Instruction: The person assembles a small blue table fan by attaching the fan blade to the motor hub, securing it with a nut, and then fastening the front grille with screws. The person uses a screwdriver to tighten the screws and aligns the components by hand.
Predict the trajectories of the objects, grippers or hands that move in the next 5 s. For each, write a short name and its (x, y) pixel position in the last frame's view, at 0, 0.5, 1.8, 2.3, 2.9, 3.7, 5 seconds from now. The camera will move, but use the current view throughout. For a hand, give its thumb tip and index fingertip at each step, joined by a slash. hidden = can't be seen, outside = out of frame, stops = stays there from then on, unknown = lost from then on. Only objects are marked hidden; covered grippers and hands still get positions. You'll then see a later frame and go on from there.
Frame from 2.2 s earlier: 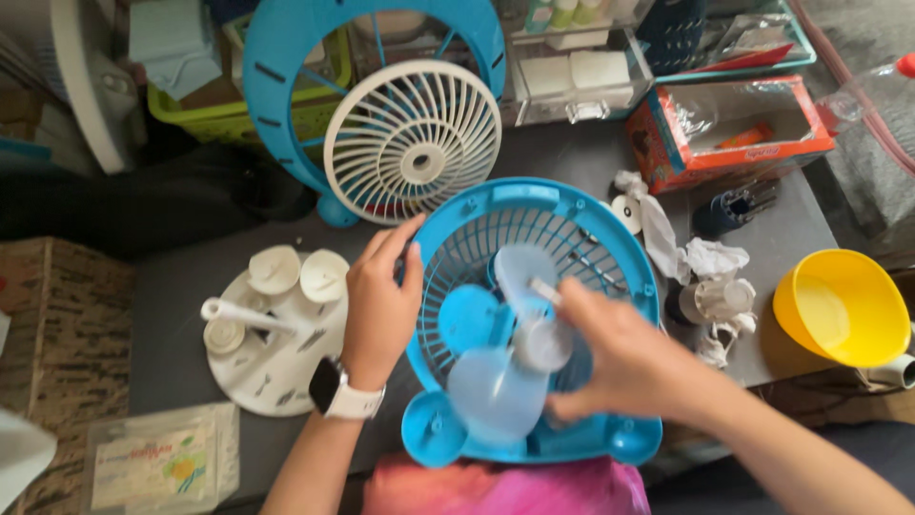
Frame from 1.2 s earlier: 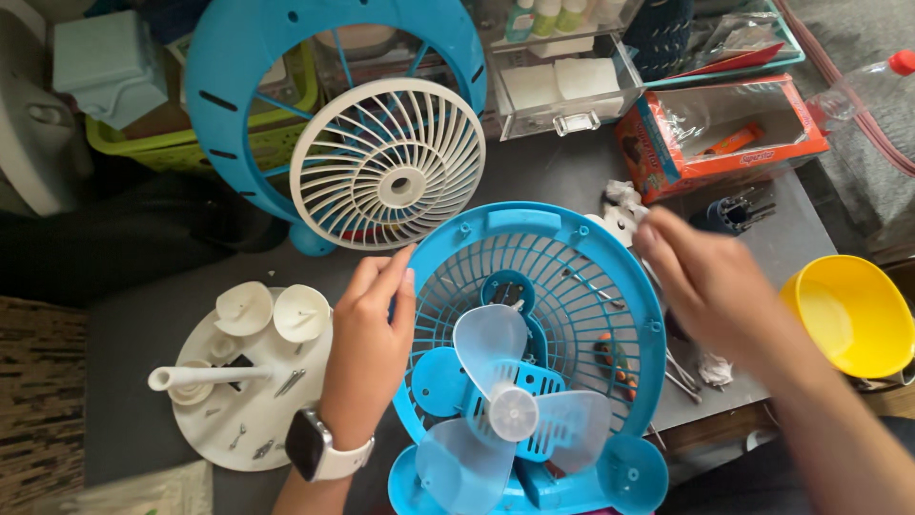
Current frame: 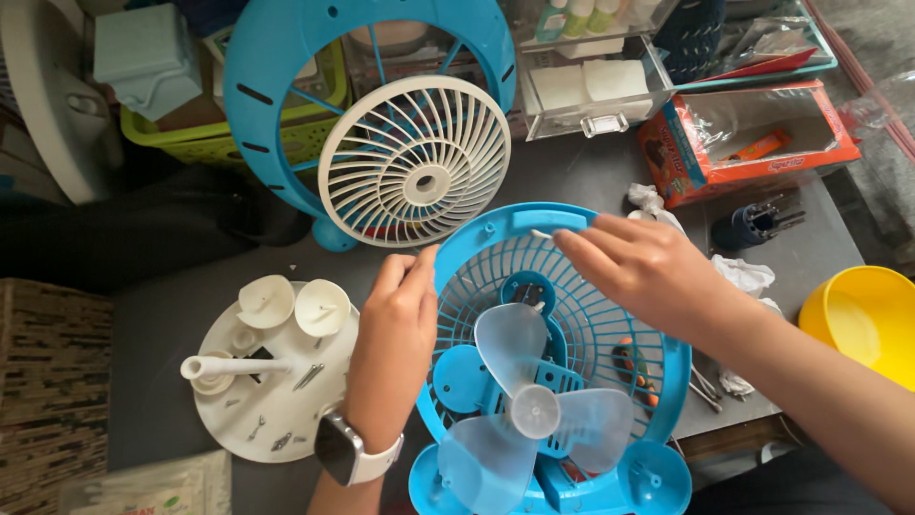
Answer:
blue fan rear housing with grille: (550, 346) (547, 350) (543, 345) (539, 345) (534, 347) (538, 343) (551, 312)
cotton swab: (543, 236) (499, 215) (587, 219) (633, 254) (620, 221) hidden hidden
left hand: (428, 286)/(435, 239) (425, 289)/(434, 244) (429, 280)/(438, 244) (432, 278)/(439, 245) (434, 280)/(443, 243) (437, 278)/(444, 244) (525, 323)/(516, 283)
right hand: (585, 264)/(558, 232) (558, 217)/(513, 189) (640, 251)/(602, 215) (698, 271)/(650, 237) (666, 261)/(641, 222) (697, 315)/(671, 292) outside/(885, 513)

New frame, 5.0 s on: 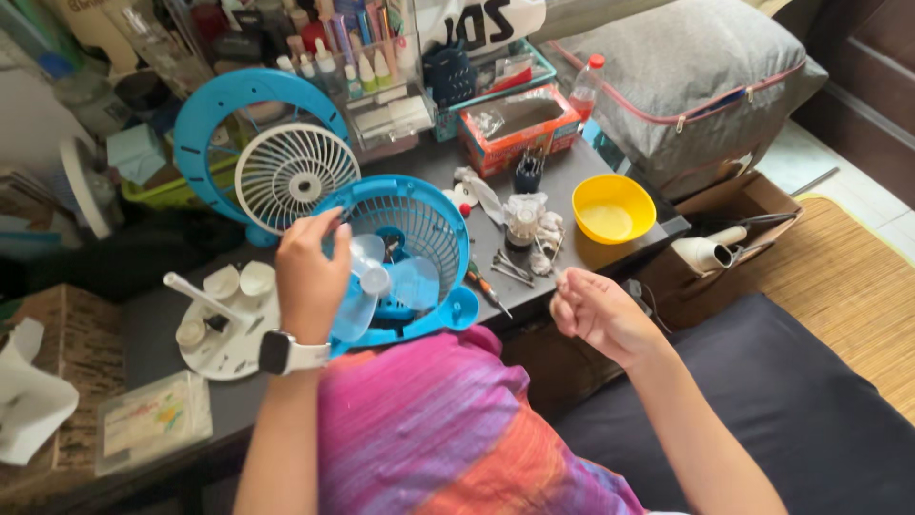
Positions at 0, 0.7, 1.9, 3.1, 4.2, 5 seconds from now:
blue fan rear housing with grille: (397, 257) (370, 272) stops
translucent fan blade with motor assembly: (376, 282) (376, 282) (365, 276) (423, 220) (411, 234) (369, 249)
left hand: (339, 231)/(333, 214) (297, 275)/(295, 279) (298, 310)/(297, 330) (354, 310)/(349, 274) (374, 273)/(373, 268) (392, 297)/(392, 277)
right hand: (577, 274)/(572, 294) (514, 248)/(518, 242) (397, 297)/(369, 265) (435, 225)/(436, 216) (421, 251)/(434, 243) (384, 279)/(388, 254)

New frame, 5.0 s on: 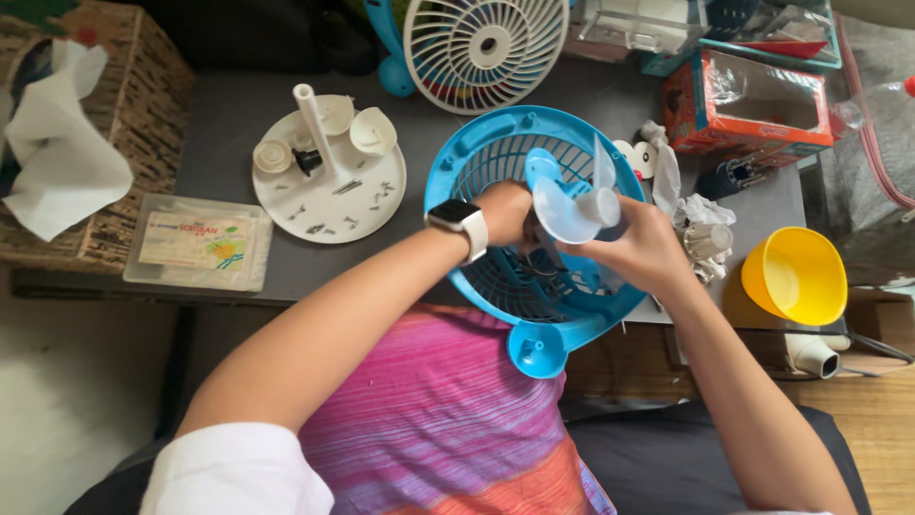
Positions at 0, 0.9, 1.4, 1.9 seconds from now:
translucent fan blade with motor assembly: (580, 207) (556, 216) stops
left hand: (526, 246)/(538, 223) (492, 144)/(498, 145) (523, 144)/(510, 160) (521, 113)/(525, 150)
right hand: (568, 250)/(580, 214) (537, 254)/(566, 218) (528, 250)/(565, 223) (521, 248)/(570, 224)

